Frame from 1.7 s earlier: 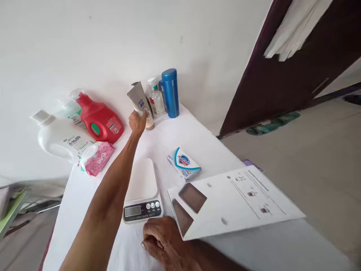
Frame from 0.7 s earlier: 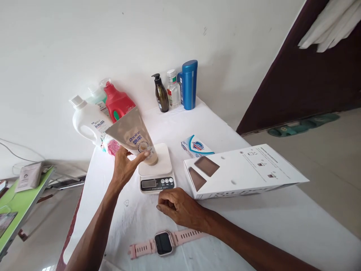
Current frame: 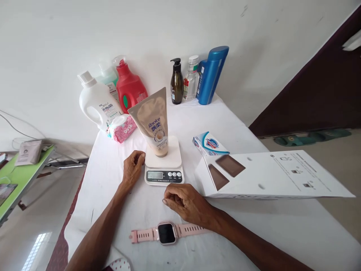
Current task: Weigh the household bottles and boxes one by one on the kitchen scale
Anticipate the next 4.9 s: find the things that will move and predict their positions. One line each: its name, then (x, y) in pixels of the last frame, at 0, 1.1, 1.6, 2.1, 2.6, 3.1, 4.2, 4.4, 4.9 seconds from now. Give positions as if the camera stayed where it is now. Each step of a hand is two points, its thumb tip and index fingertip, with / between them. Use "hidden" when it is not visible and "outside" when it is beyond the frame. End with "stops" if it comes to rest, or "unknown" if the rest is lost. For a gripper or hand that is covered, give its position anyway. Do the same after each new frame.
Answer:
beige conditioner tube: (153, 122) (162, 124) (139, 98) (155, 101) (174, 105) (189, 116) (135, 95) (136, 95) (137, 99)
left hand: (144, 154)/(145, 158) (167, 150)/(157, 144) (148, 117)/(142, 115) unknown

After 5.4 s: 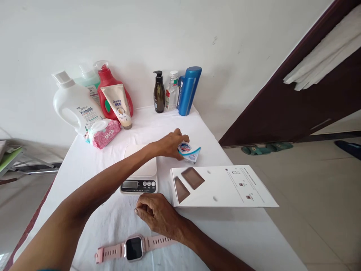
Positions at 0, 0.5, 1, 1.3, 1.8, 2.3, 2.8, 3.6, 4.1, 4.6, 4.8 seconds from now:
white and blue soap box: (189, 152) (142, 150) (137, 163) (137, 163) (137, 163) (139, 160) (93, 122) stops
white Super Meal box: (220, 186) (220, 186) (220, 186) (220, 186) (220, 186) (220, 186) (220, 186) (220, 186) (211, 163) (136, 150) (138, 150)
left hand: (180, 159)/(188, 146) (142, 160)/(142, 145) (110, 149)/(117, 159) (113, 158)/(117, 167) (121, 163)/(117, 153) (140, 171)/(139, 153) (100, 129)/(91, 122) (192, 208)/(183, 149) (190, 186)/(172, 149) (131, 158)/(120, 138) (100, 152)/(109, 131)

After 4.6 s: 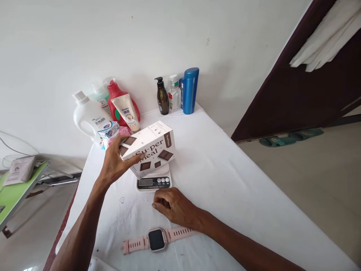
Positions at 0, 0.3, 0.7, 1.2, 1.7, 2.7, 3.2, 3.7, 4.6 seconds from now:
white Super Meal box: (148, 149) (149, 149) (149, 149) (149, 149) (149, 149) (85, 159) stops
dark pump bottle: (162, 97) (162, 97) (162, 97) (162, 97) (162, 97) (162, 97) (162, 97) (163, 95) (141, 128)
left hand: (145, 155)/(133, 139) (119, 151)/(123, 134) (129, 159)/(134, 159) (130, 159)/(133, 161) (129, 163)/(122, 143) (90, 160)/(72, 168) (121, 137)/(94, 125) (171, 97)/(162, 91) (151, 130)/(143, 124)

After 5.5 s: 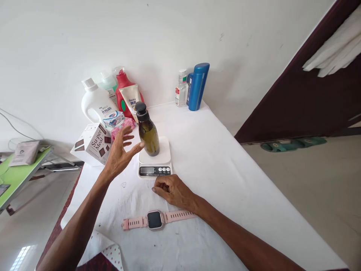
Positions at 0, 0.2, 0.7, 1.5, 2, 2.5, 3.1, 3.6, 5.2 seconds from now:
dark pump bottle: (148, 132) (148, 132) (148, 132) (148, 132) (148, 132) (148, 132) (136, 129) (109, 133) (113, 133)
left hand: (143, 144)/(133, 127) (131, 147)/(126, 137) (117, 156)/(116, 149) (123, 158)/(122, 153) (120, 158)/(121, 155) (125, 158)/(123, 154) (143, 135)/(133, 131) (117, 137)/(106, 137) (136, 159)/(136, 147)
right hand: (154, 189)/(158, 195) (153, 190)/(158, 195) (150, 192)/(157, 197) (151, 192)/(157, 197) (151, 193)/(157, 197) (151, 193)/(156, 196) (151, 192)/(157, 196) (152, 193)/(157, 196) (186, 99)/(196, 92)

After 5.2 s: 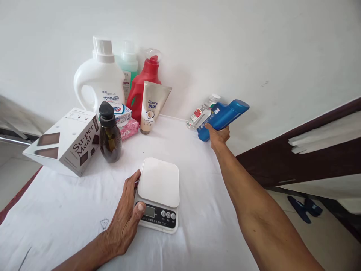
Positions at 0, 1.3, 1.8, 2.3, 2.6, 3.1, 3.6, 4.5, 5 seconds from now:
blue plastic jug: (221, 119) (192, 175) (195, 179) (195, 179) (195, 179) (195, 179) (192, 183) (96, 165) (101, 164)
left hand: (140, 200)/(139, 171) (132, 193)/(132, 172) (132, 191)/(133, 173) (132, 191)/(135, 174) (134, 191)/(136, 174) (159, 204)/(138, 169) (179, 205)/(180, 163) (102, 178)/(73, 167) unknown
right hand: (204, 124)/(215, 121) (173, 194)/(178, 185) (195, 218)/(189, 181) (190, 201)/(184, 212) (188, 200)/(184, 212) (189, 203)/(185, 217) (187, 205)/(185, 219) (194, 191)/(191, 195) (191, 118)/(208, 116)

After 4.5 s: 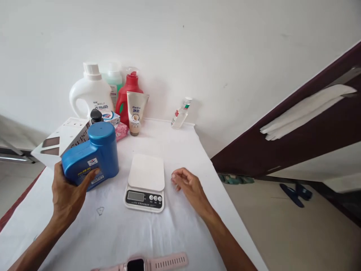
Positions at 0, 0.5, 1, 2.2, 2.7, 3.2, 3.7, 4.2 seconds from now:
clear bottle with white cap: (181, 114) (182, 112) (181, 118) (149, 158) (147, 158) (147, 158) (147, 158) (152, 154)
right hand: (173, 173)/(173, 178) (174, 119)/(188, 116) (171, 124)/(180, 119) (135, 173)/(145, 157) (181, 189)/(174, 193) (172, 192)/(171, 198) (167, 189)/(172, 184) (137, 162)/(148, 151)

